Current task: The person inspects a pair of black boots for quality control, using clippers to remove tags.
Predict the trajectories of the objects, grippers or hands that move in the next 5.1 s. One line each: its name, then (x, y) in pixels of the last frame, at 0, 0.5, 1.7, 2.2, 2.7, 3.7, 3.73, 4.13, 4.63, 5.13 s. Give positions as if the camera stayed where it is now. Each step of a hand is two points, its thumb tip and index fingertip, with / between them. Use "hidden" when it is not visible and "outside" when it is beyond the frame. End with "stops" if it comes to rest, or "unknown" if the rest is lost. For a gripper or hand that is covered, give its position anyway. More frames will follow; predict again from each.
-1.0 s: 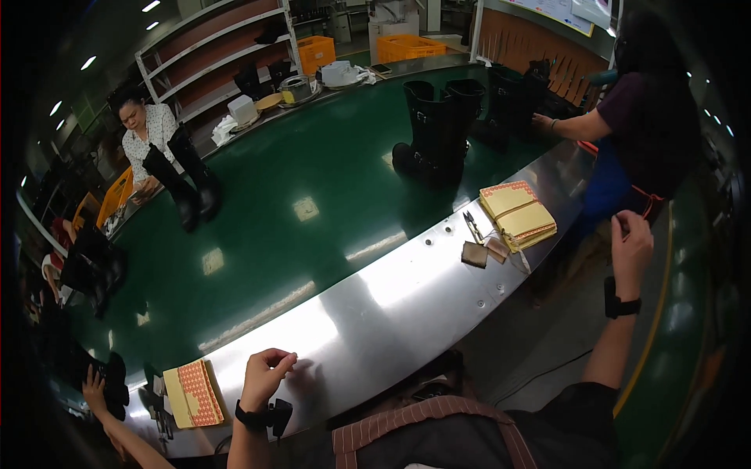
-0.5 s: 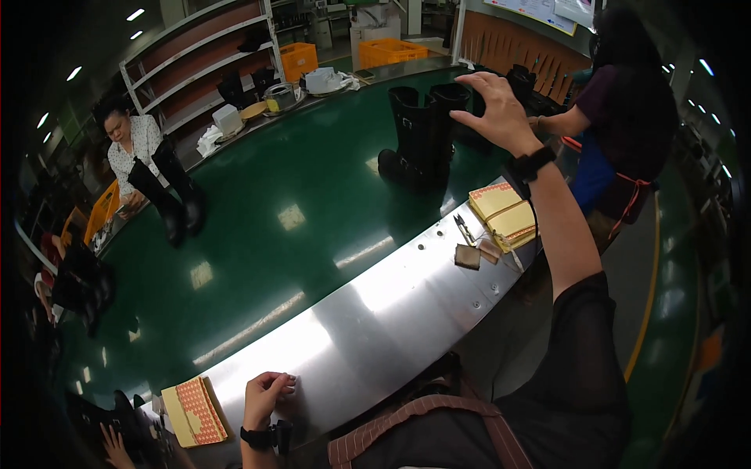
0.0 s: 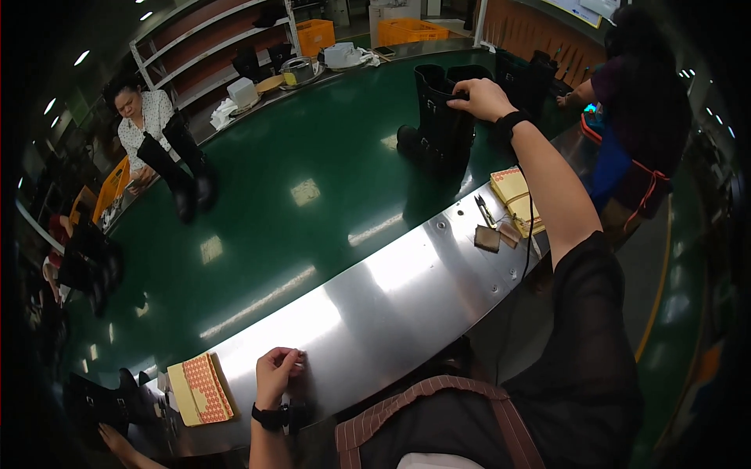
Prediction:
tall black buckled boot: (432, 121) (332, 279) (284, 340) (318, 375) (321, 374) (276, 310) (275, 309) (277, 316) (282, 315) (287, 318)
tall black buckled boot: (462, 127) (405, 246) (470, 228) stops
left hand: (293, 351)/(297, 354) (398, 346)/(322, 268) (332, 426)/(339, 398) (343, 468)/(356, 454) (356, 462)/(370, 462) (328, 352)/(324, 341) (333, 354)/(328, 343) (343, 357)/(335, 342) (345, 353)/(336, 345) (353, 349)/(342, 336)
right hand: (447, 107)/(457, 93) (383, 308)/(380, 272) (385, 320)/(374, 274) (330, 308)/(326, 295) (328, 305)/(322, 286) (350, 341)/(357, 340) (349, 342)/(358, 342) (345, 340)/(360, 354) (332, 334)/(347, 355) (328, 331)/(341, 361)

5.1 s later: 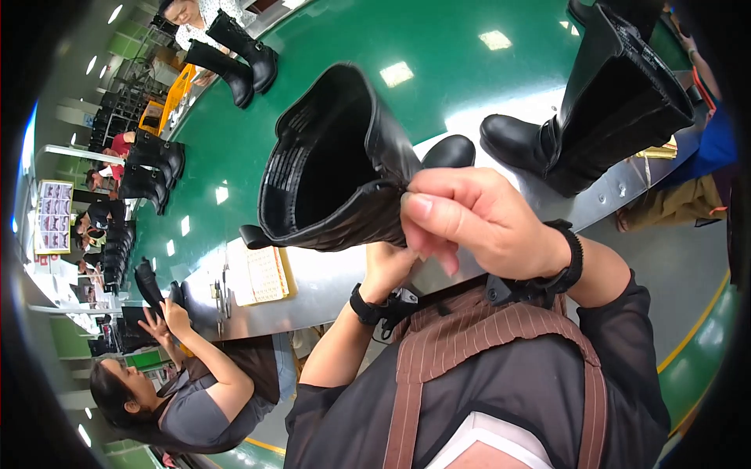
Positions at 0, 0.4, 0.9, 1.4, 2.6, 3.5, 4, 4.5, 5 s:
tall black buckled boot: (358, 182) (366, 169) (367, 167) (364, 162) (345, 191) (280, 211) stops
tall black buckled boot: (593, 120) (593, 120) (593, 120) (593, 120) (593, 120) (592, 111) (569, 116) (528, 125) (534, 122)
left hand: (435, 235)/(425, 217) (431, 231)/(422, 207) (434, 230)/(427, 212) (434, 230)/(424, 213) (411, 234)/(397, 214) (526, 175)/(499, 135) (461, 66)/(465, 124) (468, 195)/(463, 183) (485, 197)/(481, 218)
right hand: (413, 200)/(423, 248) (435, 171)/(431, 126) (414, 155)/(439, 115) (402, 169)/(419, 166) (470, 209)/(457, 182) (635, 182)/(670, 167) (645, 135)/(708, 110) (573, 197)/(607, 111) (501, 213)/(502, 185)

